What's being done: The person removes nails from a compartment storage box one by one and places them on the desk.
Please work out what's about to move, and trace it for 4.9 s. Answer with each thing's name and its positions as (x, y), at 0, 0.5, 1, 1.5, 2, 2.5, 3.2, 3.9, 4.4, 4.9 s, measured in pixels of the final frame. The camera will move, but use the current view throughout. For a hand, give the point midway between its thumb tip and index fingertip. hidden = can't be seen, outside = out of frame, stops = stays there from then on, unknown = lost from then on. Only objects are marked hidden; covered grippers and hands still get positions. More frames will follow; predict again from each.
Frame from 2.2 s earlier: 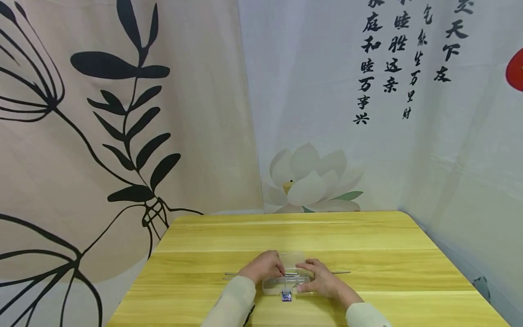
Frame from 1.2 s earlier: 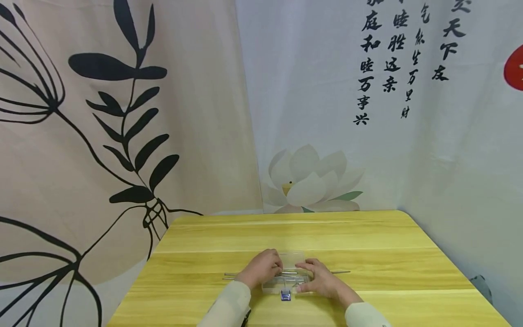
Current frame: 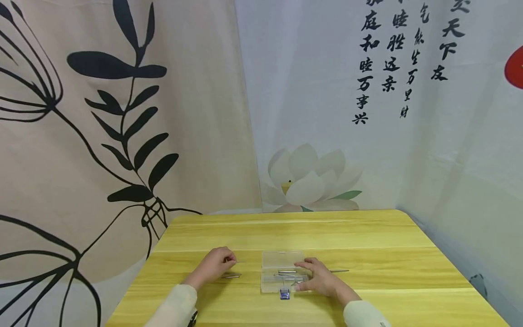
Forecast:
long silver nail: (234, 263) (229, 275) (231, 283) (229, 288) stops
left hand: (231, 262) (223, 278) (226, 283) (228, 275) (250, 265) (271, 266) (278, 274) (277, 276) stops

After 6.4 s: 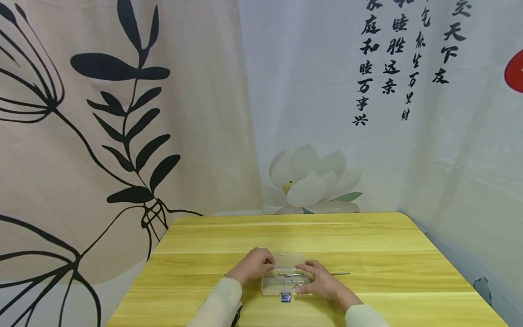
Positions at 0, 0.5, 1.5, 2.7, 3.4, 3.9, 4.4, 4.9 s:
long silver nail: (277, 267) (263, 263) (226, 279) (226, 284) stops
left hand: (270, 267) (256, 263) (217, 281) (229, 267) (267, 264) (277, 270) stops

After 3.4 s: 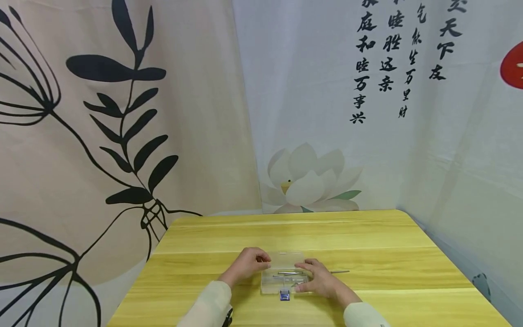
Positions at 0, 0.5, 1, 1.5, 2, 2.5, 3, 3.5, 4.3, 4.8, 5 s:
left hand: (266, 263) (276, 268) (277, 271) (277, 272) (279, 273) (279, 274) (275, 269) stops

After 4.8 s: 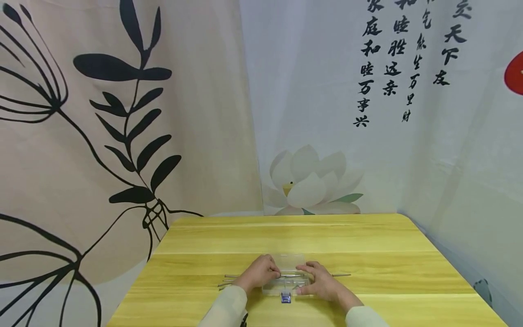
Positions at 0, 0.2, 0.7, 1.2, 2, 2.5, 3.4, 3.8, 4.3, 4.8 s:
long silver nail: hidden hidden hidden hidden (279, 274) (273, 267) (229, 264) (226, 268) stops
left hand: (275, 276) (276, 276) (274, 281) (275, 281) (271, 275) (265, 267) (223, 266) (219, 270) (220, 269) (227, 263)

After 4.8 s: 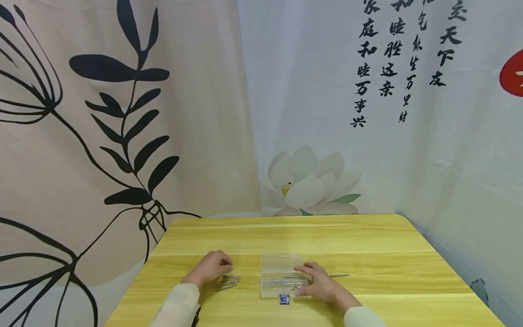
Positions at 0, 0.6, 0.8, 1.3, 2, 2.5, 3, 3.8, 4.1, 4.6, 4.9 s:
left hand: (229, 268) (268, 263) (275, 266) (279, 273) (281, 276) (280, 277) (280, 277) (280, 279) (279, 278) (278, 278) (279, 273)

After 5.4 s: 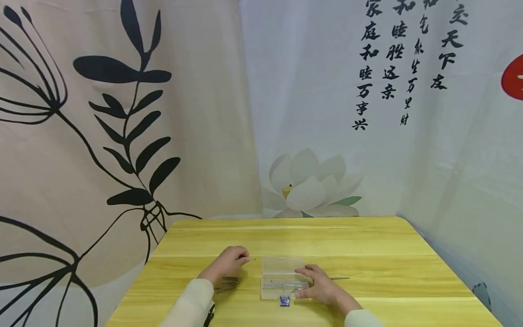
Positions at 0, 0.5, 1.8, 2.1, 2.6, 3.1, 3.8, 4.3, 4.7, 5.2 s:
long silver nail: (248, 260) (228, 270) (230, 275) stops
left hand: (244, 261) (224, 271) (238, 266) (247, 263) (262, 265) (275, 271) (278, 278) (281, 275) (287, 274) (286, 276)

